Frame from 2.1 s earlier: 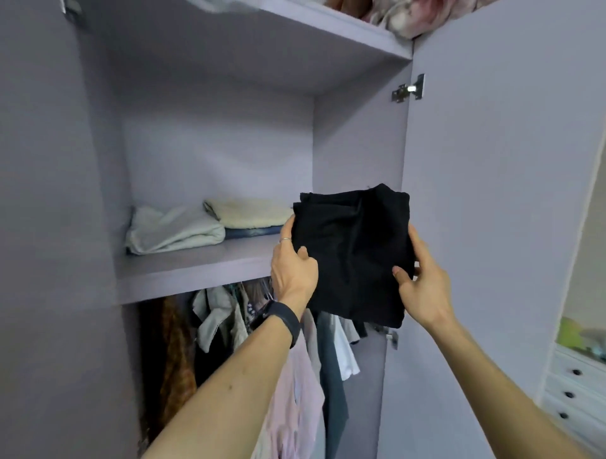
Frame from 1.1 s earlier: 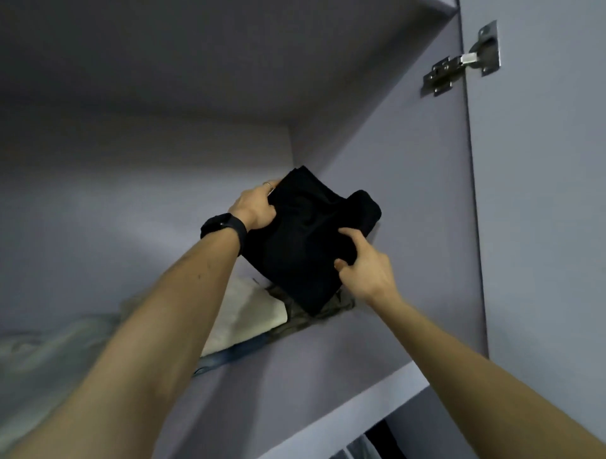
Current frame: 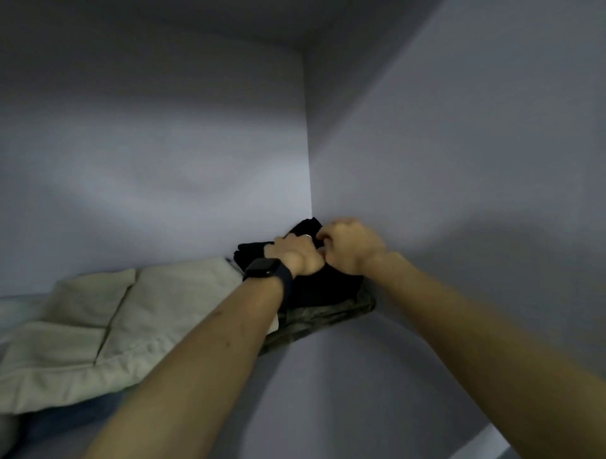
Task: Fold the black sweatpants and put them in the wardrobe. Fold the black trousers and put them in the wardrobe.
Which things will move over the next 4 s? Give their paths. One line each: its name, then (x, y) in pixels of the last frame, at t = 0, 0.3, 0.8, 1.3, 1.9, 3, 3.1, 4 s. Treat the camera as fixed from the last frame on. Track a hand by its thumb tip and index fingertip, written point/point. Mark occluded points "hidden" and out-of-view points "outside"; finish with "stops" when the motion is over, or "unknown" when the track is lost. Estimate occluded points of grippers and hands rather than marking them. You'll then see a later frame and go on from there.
left hand: (321, 253)/(308, 245) (297, 272)/(279, 257) (287, 263)/(268, 248) (284, 266)/(264, 252) (283, 271)/(263, 258) outside unknown
right hand: (323, 241)/(317, 235) (316, 269)/(315, 252) (298, 247)/(294, 228) (302, 254)/(315, 254) (314, 272)/(323, 270) outside unknown

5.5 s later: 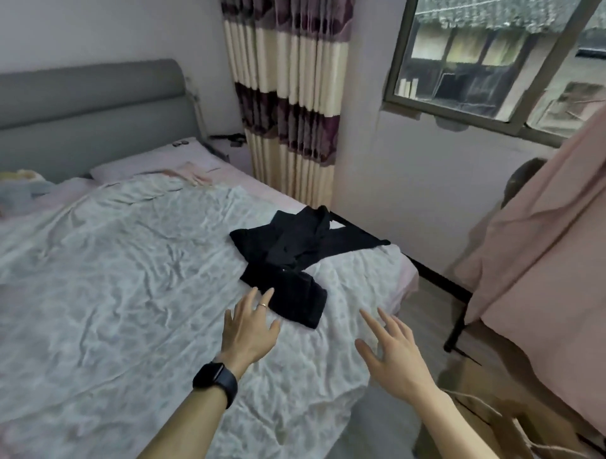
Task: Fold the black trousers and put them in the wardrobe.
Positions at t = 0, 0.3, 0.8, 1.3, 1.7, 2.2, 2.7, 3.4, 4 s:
black buttoned trousers: (289, 263) (289, 263) (289, 263) (290, 250) (326, 214) (370, 221) (503, 304) hidden hidden
left hand: (278, 317)/(269, 287) (284, 295)/(272, 276) (315, 315)/(303, 302) (308, 301)/(306, 297) (308, 209)/(308, 207) (326, 129)/(318, 126) (413, 130)/(392, 119) unknown
right hand: (358, 341)/(363, 308) (343, 296)/(343, 275) (330, 298)/(322, 281) (319, 303)/(315, 286) (317, 249)/(321, 230) (433, 203)/(426, 204) (580, 144)/(579, 124) unknown

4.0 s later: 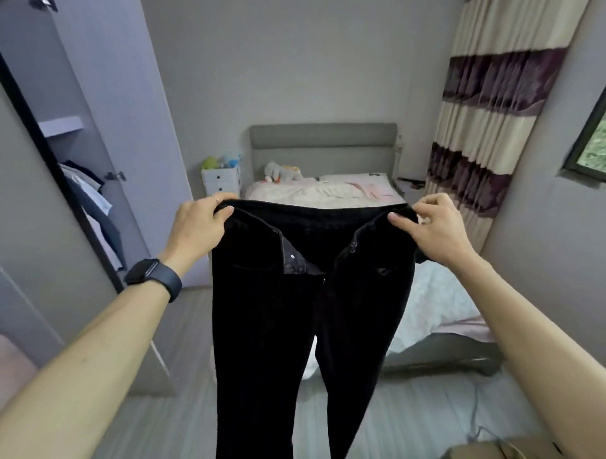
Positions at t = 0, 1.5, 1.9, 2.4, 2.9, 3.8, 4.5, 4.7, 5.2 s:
black buttoned trousers: (312, 322) (336, 221) (319, 214) (317, 231) (317, 256) (317, 264) (323, 273) (323, 273) (325, 280)
left hand: (229, 206)/(236, 197) (279, 158)/(278, 156) (281, 180)/(280, 181) (288, 203)/(285, 205) (294, 236)/(292, 233) (312, 252)/(310, 246) (319, 277)/(314, 279) (323, 283)/(318, 287) (343, 339)/(339, 340)
right hand: (390, 215)/(403, 225) (382, 161)/(384, 160) (349, 182)/(351, 183) (338, 203)/(339, 205) (333, 239)/(338, 235) (329, 256)/(332, 253) (361, 278)/(363, 284) (359, 285)/(364, 291) (373, 342)/(375, 345)

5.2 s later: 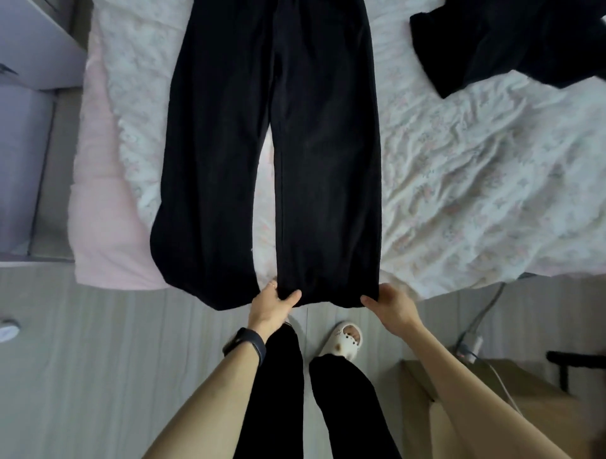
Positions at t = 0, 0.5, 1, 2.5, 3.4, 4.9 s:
black buttoned trousers: (284, 133) (294, 179) (296, 200) (258, 176) (239, 145) (290, 119)
left hand: (301, 291)/(293, 287) (294, 345)/(291, 339) (292, 366)/(288, 361) (183, 293)/(177, 291) (157, 238)/(156, 245) (371, 262)/(347, 251)
right hand: (363, 294)/(366, 296) (364, 339)/(371, 339) (368, 361)/(381, 357) (246, 305)/(257, 300) (256, 238)/(259, 256) (366, 161)/(377, 173)

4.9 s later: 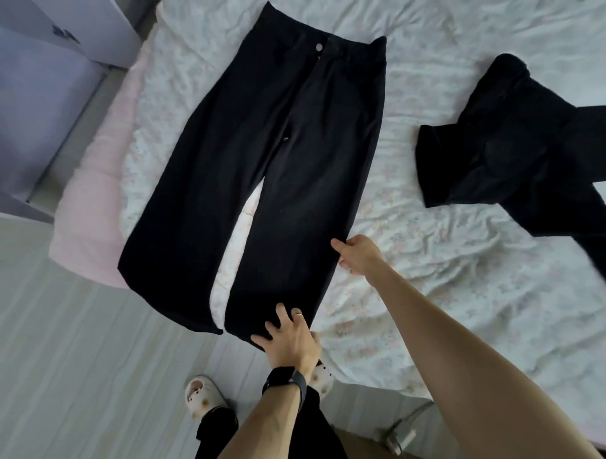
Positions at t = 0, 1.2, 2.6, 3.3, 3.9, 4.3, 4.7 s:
black buttoned trousers: (279, 180) (196, 176) (245, 134) (248, 100) (255, 98) (249, 111) (241, 102)
left hand: (309, 334)/(293, 315) (120, 286)/(122, 291) (244, 136)/(242, 102) (239, 56)/(232, 52) (261, 26)/(260, 26) (259, 25)/(248, 11) (269, 86)/(273, 68)
right hand: (334, 240)/(341, 255) (169, 159)/(181, 166) (308, 83)/(323, 109) (315, 42)/(322, 47) (304, 40)/(303, 58) (307, 66)/(306, 72) (281, 106)/(269, 123)

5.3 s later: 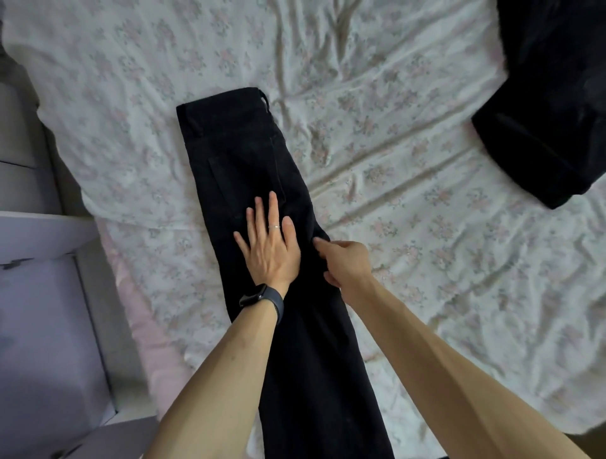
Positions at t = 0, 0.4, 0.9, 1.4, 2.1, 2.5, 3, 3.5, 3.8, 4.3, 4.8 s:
black buttoned trousers: (289, 293) (301, 289) (299, 300) (294, 325) (308, 358) (325, 422) outside outside outside outside outside
left hand: (284, 219)/(269, 194) (287, 221)/(272, 197) (273, 284)/(246, 262) (276, 448)/(280, 443) outside outside outside outside outside outside outside
right hand: (317, 237)/(318, 256) (328, 237)/(338, 262) (342, 279)/(347, 276) (370, 423)/(369, 423) outside outside outside outside outside outside outside

